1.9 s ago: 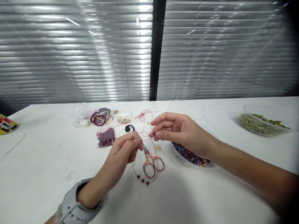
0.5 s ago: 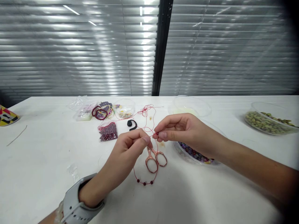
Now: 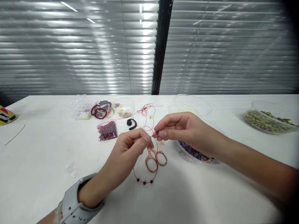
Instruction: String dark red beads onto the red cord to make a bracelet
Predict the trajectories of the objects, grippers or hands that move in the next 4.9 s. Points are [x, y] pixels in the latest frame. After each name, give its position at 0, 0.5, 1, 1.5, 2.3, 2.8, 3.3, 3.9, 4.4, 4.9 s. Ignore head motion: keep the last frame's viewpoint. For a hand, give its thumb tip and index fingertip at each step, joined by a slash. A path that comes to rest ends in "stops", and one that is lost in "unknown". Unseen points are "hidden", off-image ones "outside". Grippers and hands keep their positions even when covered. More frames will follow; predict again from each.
dark red bead: [156, 133] [156, 132] [157, 134] [156, 134] [157, 132] [158, 133] [157, 134] [157, 134] [156, 138] [156, 140]
left hand: [148, 137]/[151, 150] [148, 135]/[151, 148] [151, 136]/[152, 150] [150, 136]/[151, 148] [155, 137]/[157, 151] [154, 137]/[156, 150] [153, 137]/[157, 149] [154, 137]/[155, 151] [155, 137]/[154, 153] [153, 130]/[160, 144]
right hand: [159, 135]/[156, 131] [158, 135]/[155, 132] [158, 136]/[154, 133] [157, 135]/[153, 133] [157, 133]/[154, 131] [158, 133]/[155, 131] [158, 135]/[154, 134] [158, 135]/[154, 134] [157, 139]/[153, 139] [158, 140]/[159, 144]

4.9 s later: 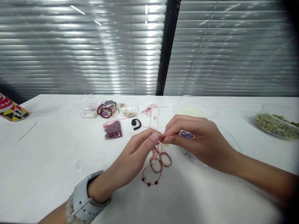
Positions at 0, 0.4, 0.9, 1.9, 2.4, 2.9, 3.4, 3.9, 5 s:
red cord with dark red beads: [149, 182] [150, 184] [152, 186] [157, 186] [157, 185] [157, 185] [156, 186] [157, 183] [157, 187]
dark red bead: [162, 140] [152, 167] [147, 172] [152, 171] stops
left hand: [159, 131]/[166, 145] [162, 136]/[167, 155] [160, 136]/[162, 145] [157, 132]/[157, 142] [157, 133]/[155, 146] [159, 134]/[159, 145] [159, 136]/[162, 144] [159, 137]/[162, 146] [163, 139]/[164, 149]
right hand: [164, 140]/[164, 144] [166, 139]/[171, 149] unknown

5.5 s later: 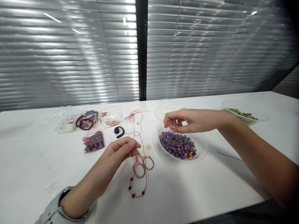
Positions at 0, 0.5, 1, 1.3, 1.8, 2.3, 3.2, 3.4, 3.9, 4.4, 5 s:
dark red bead: hidden hidden hidden hidden hidden hidden [144, 148] [143, 147] [144, 145] [145, 142] [145, 140]
left hand: [138, 141]/[137, 153] [141, 144]/[140, 157] [141, 144]/[143, 156] [136, 141]/[136, 153] [141, 147]/[140, 158] [146, 149]/[145, 162] [144, 151]/[144, 165] [143, 152]/[142, 166] stops
right hand: [176, 132]/[171, 133] [184, 130]/[177, 135] [182, 132]/[176, 136] [177, 129]/[172, 132] [159, 145]/[151, 151] [154, 146]/[143, 153] [147, 148]/[144, 149] [144, 147]/[144, 146] [144, 146]/[143, 142] [145, 142]/[145, 138] [146, 139]/[144, 136]

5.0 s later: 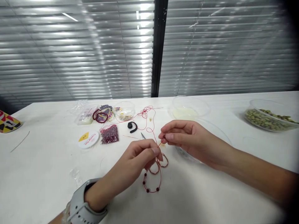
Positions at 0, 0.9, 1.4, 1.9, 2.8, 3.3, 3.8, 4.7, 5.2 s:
dark red bead: [145, 175] [145, 174] [145, 174] [145, 175] [149, 177] [150, 177] [151, 176] [151, 177] [142, 179]
dark red bead: [164, 137] [163, 139] [162, 144] [162, 147] [161, 165] [153, 170] [154, 169] [154, 170] [142, 182]
left hand: [159, 148]/[160, 163] [160, 148]/[161, 164] [160, 149]/[162, 164] [162, 148]/[160, 163] [164, 146]/[168, 148] [159, 140]/[160, 145] [159, 141]/[159, 147] [151, 139]/[150, 148] [161, 143]/[157, 154]
right hand: [165, 136]/[163, 133] [165, 140]/[162, 134] [164, 144]/[163, 135] [164, 151]/[162, 137] [180, 145]/[167, 152] [202, 111]/[199, 110] unknown

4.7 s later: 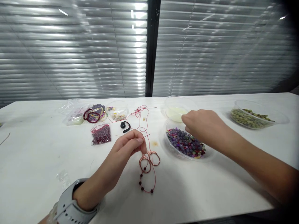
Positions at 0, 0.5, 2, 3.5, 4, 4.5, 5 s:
red cord with dark red beads: [146, 186] [140, 189] [140, 186] [139, 183] stops
dark red bead: [141, 176] [132, 178] [133, 177] stops
dark red bead: [144, 169] [132, 182] [133, 180] stops
dark red bead: hidden [161, 141] [156, 137] [155, 136] [155, 139] [155, 139] [156, 145]
left hand: [143, 139]/[141, 147] [151, 142]/[148, 153] [147, 143]/[145, 151] [149, 145]/[143, 156] [147, 142]/[142, 151] [150, 143]/[145, 153] [152, 147]/[147, 156]
right hand: [194, 123]/[193, 130] [165, 140]/[165, 144] [154, 140]/[154, 141] [155, 140]/[154, 139] [155, 145]/[155, 142] [154, 147]/[155, 143] [153, 149]/[156, 147]

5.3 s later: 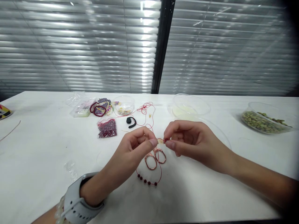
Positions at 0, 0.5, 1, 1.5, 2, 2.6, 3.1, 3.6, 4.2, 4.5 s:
red cord with dark red beads: [148, 181] [148, 183] [148, 183] [148, 184] [149, 184] [154, 184] [157, 183] stops
dark red bead: [139, 176] [139, 177] [139, 177] [139, 177] [138, 177] [148, 176] [151, 175] stops
dark red bead: [141, 178] [140, 180] [140, 180] [140, 180] [140, 180] [148, 180] [151, 180] stops
dark red bead: [166, 141] [166, 138] [165, 143] [165, 145] [166, 142] [151, 167] [154, 165] stops
left hand: [160, 138]/[155, 148] [164, 143]/[159, 153] [162, 148]/[157, 158] [161, 146]/[159, 157] [151, 130]/[158, 138] [164, 142]/[164, 148] [158, 136]/[157, 141] [160, 138]/[158, 145] [161, 139]/[159, 146] [162, 140]/[159, 146]
right hand: [164, 147]/[166, 144] [163, 147]/[165, 141] [163, 148]/[164, 146] [163, 148]/[164, 147] [166, 143]/[174, 150] [172, 135]/[175, 139] [194, 128]/[194, 132] [213, 153]/[199, 146] [192, 131]/[184, 133] [202, 132]/[191, 134]

